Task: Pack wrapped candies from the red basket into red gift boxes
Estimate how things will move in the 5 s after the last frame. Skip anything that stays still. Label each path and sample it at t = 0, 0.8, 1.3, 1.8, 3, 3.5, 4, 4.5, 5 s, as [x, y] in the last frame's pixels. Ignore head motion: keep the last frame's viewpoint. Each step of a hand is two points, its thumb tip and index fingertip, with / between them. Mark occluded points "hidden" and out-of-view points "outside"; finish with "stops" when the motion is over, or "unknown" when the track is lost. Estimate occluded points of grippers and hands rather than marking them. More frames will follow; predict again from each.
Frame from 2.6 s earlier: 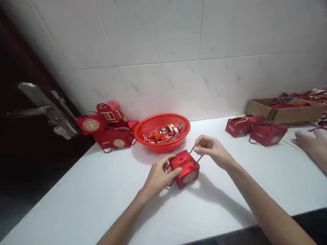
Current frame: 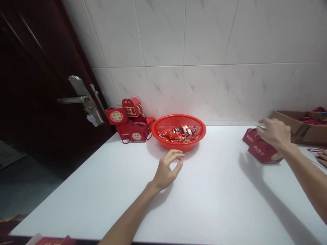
red gift box with gold lettering and white interior: [117, 116] [118, 116] [126, 123] [140, 133] [181, 167] [182, 167] [181, 163] [182, 166] [183, 168]
left hand: [182, 160]/[186, 158] [112, 108]/[115, 109] unknown

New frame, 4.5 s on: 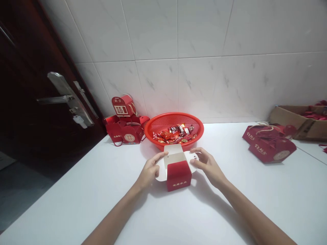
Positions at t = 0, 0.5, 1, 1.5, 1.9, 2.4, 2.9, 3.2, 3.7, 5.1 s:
red gift box with gold lettering and white interior: [177, 170] [179, 173] [178, 180] [178, 176] stops
left hand: [159, 170]/[169, 153] [179, 187]/[167, 149] [175, 197]/[164, 158] [178, 188]/[167, 152] [170, 151]/[169, 141] [171, 149]/[179, 139] [169, 133]/[173, 130] [169, 127]/[174, 125] [173, 140]/[178, 139] [190, 149]/[190, 132]
right hand: [191, 159]/[192, 154] [190, 160]/[191, 152] [190, 157]/[189, 158] [196, 153]/[190, 151] [195, 154]/[190, 152] [193, 152]/[189, 156] [191, 155]/[189, 160] [190, 156]/[188, 160] [190, 157]/[189, 161] [192, 161]/[186, 156]

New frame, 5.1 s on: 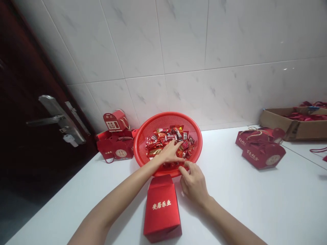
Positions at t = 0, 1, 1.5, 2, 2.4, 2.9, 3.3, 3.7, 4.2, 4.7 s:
handful of wrapped candies: hidden hidden [175, 140] [169, 135] [176, 136] [180, 137] [183, 136] stops
left hand: [184, 161]/[183, 142] [171, 143]/[174, 136] [173, 140]/[176, 139] [168, 138]/[171, 138] [162, 138]/[165, 132] [162, 150]/[159, 147] [169, 142]/[164, 146] [163, 141]/[164, 137] [159, 148]/[163, 147] [160, 149]/[163, 148]
right hand: [185, 174]/[178, 170] [186, 171]/[179, 161] [185, 163]/[181, 151] [169, 136]/[171, 132] [176, 133]/[177, 131] [179, 131]/[182, 130] stops

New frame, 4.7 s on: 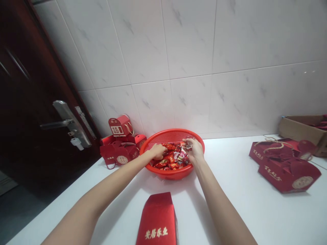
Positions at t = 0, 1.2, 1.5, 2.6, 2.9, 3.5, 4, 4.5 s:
left hand: [162, 156]/[166, 156] [170, 170]/[169, 161] [167, 164]/[167, 163] [167, 168]/[169, 162] [169, 163]/[172, 158] [169, 150]/[169, 147] [163, 173]/[168, 165] [165, 167]/[172, 164]

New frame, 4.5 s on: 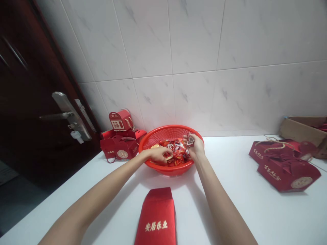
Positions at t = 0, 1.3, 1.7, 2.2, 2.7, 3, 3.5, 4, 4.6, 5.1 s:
handful of wrapped candies: [190, 141] [183, 142] [184, 141] [182, 141] [180, 140] [179, 141] [182, 141] stops
left hand: [165, 163]/[172, 160] [175, 144]/[176, 144] [177, 142]/[177, 140] [178, 141]/[176, 142] [176, 138]/[174, 140] [176, 138]/[174, 142] [168, 146]/[171, 147] [173, 168]/[185, 156] [171, 154]/[172, 155] [178, 167]/[184, 164]
right hand: [187, 133]/[190, 135] [181, 137]/[183, 135] [181, 136]/[184, 135] [182, 136]/[184, 135] [180, 134]/[183, 135] [178, 136]/[181, 135] [182, 136]/[185, 136] [184, 136]/[187, 136] stops

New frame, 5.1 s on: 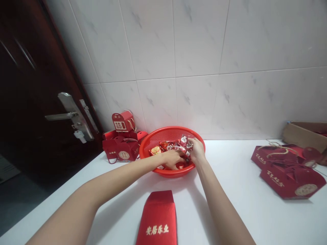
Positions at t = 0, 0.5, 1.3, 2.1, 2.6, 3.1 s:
left hand: [179, 169]/[185, 167] [172, 157]/[178, 158] [178, 150]/[180, 149] [177, 134]/[176, 135] [175, 133]/[175, 132] [167, 143]/[172, 144]

